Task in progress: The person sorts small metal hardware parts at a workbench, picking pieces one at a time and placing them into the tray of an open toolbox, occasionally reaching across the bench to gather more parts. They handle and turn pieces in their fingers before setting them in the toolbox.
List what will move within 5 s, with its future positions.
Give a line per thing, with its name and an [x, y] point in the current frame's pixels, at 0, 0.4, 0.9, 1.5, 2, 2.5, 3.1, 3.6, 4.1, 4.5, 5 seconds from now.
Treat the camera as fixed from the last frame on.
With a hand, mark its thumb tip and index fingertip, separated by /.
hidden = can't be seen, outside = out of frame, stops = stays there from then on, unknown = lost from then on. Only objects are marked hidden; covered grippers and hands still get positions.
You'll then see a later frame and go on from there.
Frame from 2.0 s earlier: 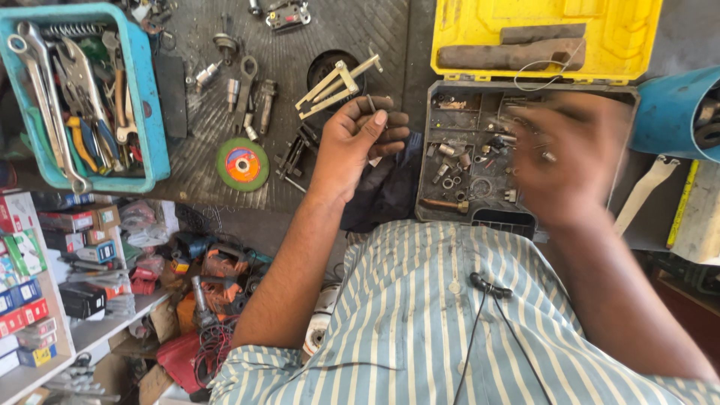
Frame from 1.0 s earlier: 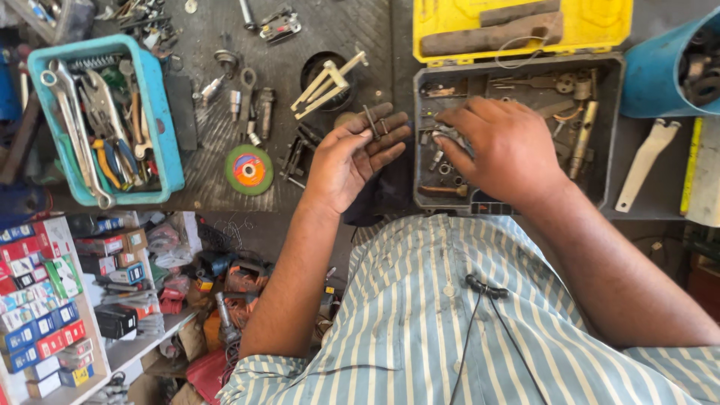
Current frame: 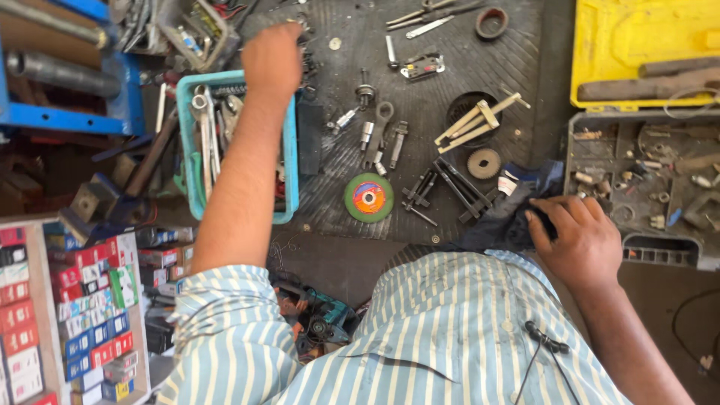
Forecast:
small steel socket: hidden hidden hidden hidden hidden [588, 212] [541, 186] hidden hidden hidden hidden
left hand: [297, 44]/[298, 38] [307, 57]/[305, 45] [512, 206]/[524, 194] [523, 192]/[529, 171] [546, 178]/[543, 165] [578, 221]/[582, 199] [530, 193]/[520, 176] [527, 202]/[521, 193] [536, 206]/[530, 210] [523, 183]/[513, 174] [596, 183]/[581, 157]
right hand: [529, 214]/[535, 203] [518, 220]/[526, 209] [576, 194]/[593, 179] [544, 185]/[556, 172] [560, 169]/[570, 149] [580, 213]/[580, 201] [620, 173]/[624, 154] [559, 210]/[550, 198] [563, 211]/[566, 200] [547, 216]/[548, 201] [605, 157]/[571, 180]

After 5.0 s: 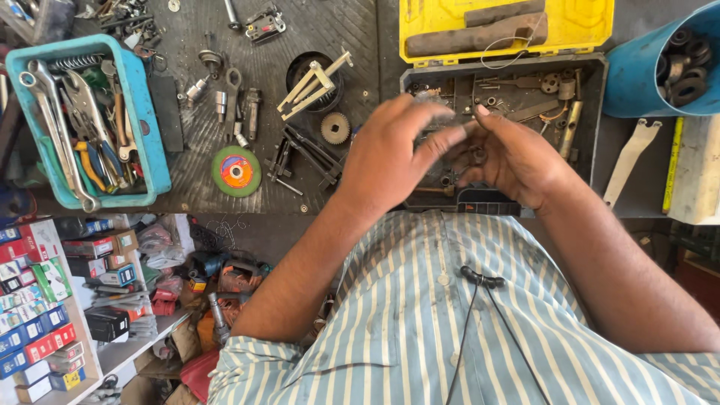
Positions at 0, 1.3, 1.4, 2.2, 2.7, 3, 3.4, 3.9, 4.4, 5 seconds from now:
small steel socket: hidden hidden hidden hidden hidden hidden hidden hidden [402, 145] [400, 173]
left hand: [459, 140]/[446, 115] [399, 131]/[396, 122] [406, 134]/[399, 124] [425, 160]/[420, 143] [423, 150]/[422, 145] [408, 152]/[405, 146] [401, 154]/[398, 145] [417, 156]/[412, 160] [388, 141]/[406, 151] [394, 147]/[423, 145]
right hand: [481, 113]/[457, 138] [701, 77]/[689, 68] [691, 84]/[679, 73] [437, 170]/[440, 137] [445, 156]/[447, 146] [452, 150]/[461, 135] [447, 133]/[451, 113] [449, 154]/[451, 136] [469, 173]/[468, 152] [436, 184]/[433, 159]

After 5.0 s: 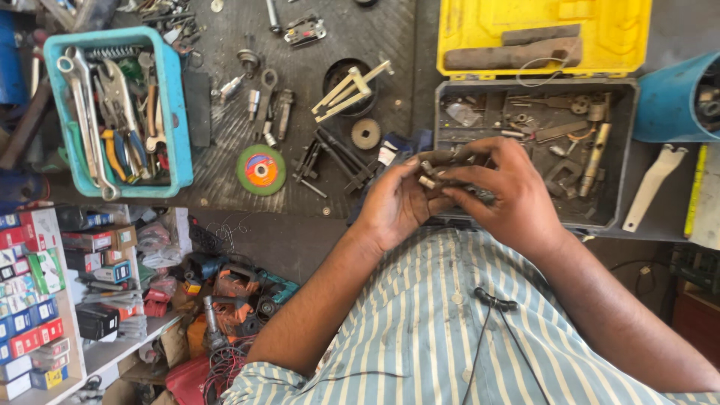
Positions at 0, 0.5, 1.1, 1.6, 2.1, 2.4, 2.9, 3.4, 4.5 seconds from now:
small steel socket: [428, 181] [347, 190] [298, 164] [257, 142] stops
left hand: [413, 159]/[442, 158] [369, 199]/[372, 188] [311, 143]/[312, 124] [265, 120]/[244, 93] [263, 138]/[248, 131] [293, 141]/[279, 128] [393, 167]/[397, 153] [476, 137]/[486, 119] [264, 30]/[258, 19]
right hand: [455, 197]/[454, 172] [471, 193]/[480, 167] [496, 196]/[507, 185] [503, 191]/[511, 188] [488, 193]/[498, 188] [483, 195]/[495, 192] [553, 184]/[574, 168] [502, 155]/[513, 140] [535, 174]/[548, 168]

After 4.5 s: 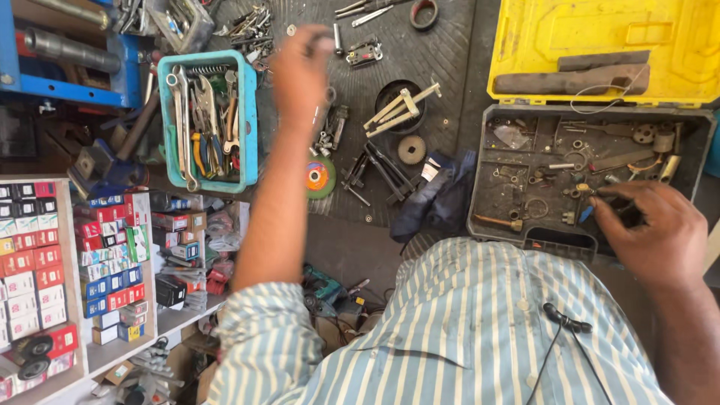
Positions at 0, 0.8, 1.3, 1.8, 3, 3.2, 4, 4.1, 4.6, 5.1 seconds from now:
rusty metal ring: hidden hidden hidden hidden hidden hidden [564, 198] [565, 197] [590, 186] hidden
left hand: [330, 49]/[326, 38] [382, 92]/[382, 78] [529, 194]/[530, 180] [510, 194]/[521, 174] [505, 176]/[502, 162] [502, 181]/[494, 173] [560, 185]/[558, 182] [558, 185]/[559, 183] [588, 179]/[590, 163] [514, 209]/[519, 194]
right hand: [597, 201]/[613, 196] [586, 211]/[596, 198] [577, 166]/[596, 138] [618, 166]/[605, 142] [534, 222]/[529, 204] [534, 223]/[530, 206] [575, 201]/[568, 173] [577, 209]/[571, 175] [633, 180]/[624, 170] outside

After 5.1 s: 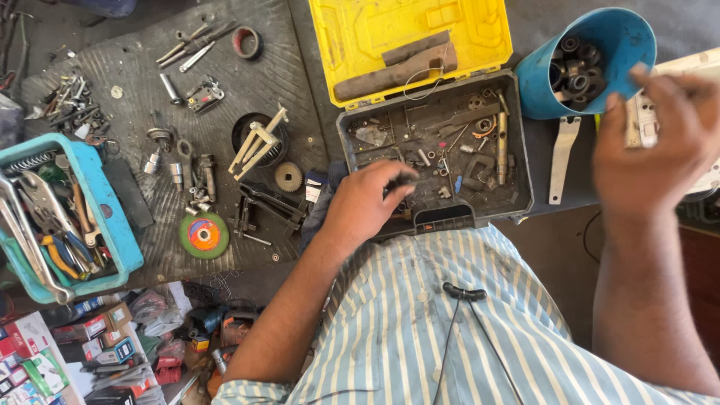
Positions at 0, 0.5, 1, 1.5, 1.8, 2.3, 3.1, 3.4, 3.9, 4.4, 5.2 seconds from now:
dark square metal bracket: [478, 172] [479, 179] [448, 171] [441, 191] [443, 185] [439, 192] [304, 168] [301, 174] [295, 185] stops
left hand: [413, 192]/[412, 177] [415, 195]/[422, 181] [449, 192]/[447, 161] [421, 179]/[422, 177] [418, 179]/[428, 172] [421, 192]/[417, 179] [308, 172]/[308, 155] [328, 168]/[326, 156] [371, 168]/[370, 157] [412, 149]/[417, 123] [423, 124]/[418, 107]
right hand: [616, 118]/[623, 96] [474, 195]/[475, 151] [466, 174]/[471, 167] [450, 200]/[439, 178] [453, 189]/[441, 174] [452, 200]/[445, 177] [461, 148]/[457, 120] [473, 134]/[474, 123] [448, 141]/[458, 118] [601, 105]/[596, 98] [453, 114]/[456, 107]

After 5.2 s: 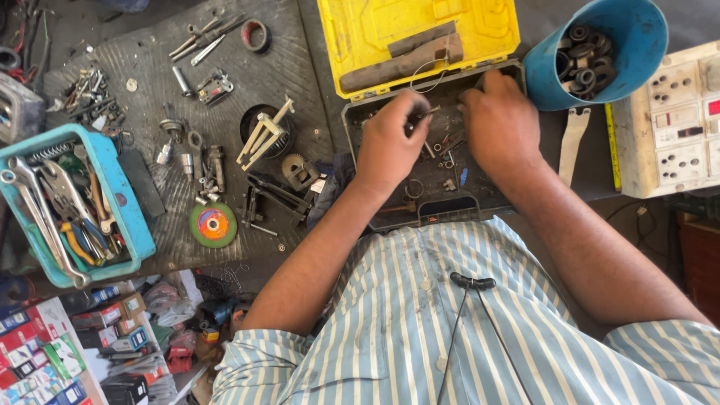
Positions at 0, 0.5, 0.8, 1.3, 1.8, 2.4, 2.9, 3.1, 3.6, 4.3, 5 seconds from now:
small silver screw: [432, 110] [357, 112] [384, 120] [426, 132] [417, 138] hidden hidden hidden hidden hidden hidden
left hand: [431, 119]/[426, 101] [356, 119]/[371, 109] [364, 136]/[381, 126] [408, 114]/[436, 121] [411, 130]/[427, 122] [416, 140]/[433, 144] [175, 71]/[163, 66] [145, 92]/[150, 85] [189, 105]/[182, 92] [427, 180]/[429, 161] [433, 184]/[431, 159]
right hand: [461, 109]/[465, 101] [457, 100]/[466, 87] [474, 96]/[484, 85] [444, 142]/[456, 131] [460, 157]/[458, 142] [444, 156]/[439, 137] [464, 165]/[471, 156] [476, 173]/[482, 165] [492, 169]/[497, 150] [470, 152]/[469, 139] [448, 163]/[451, 147]

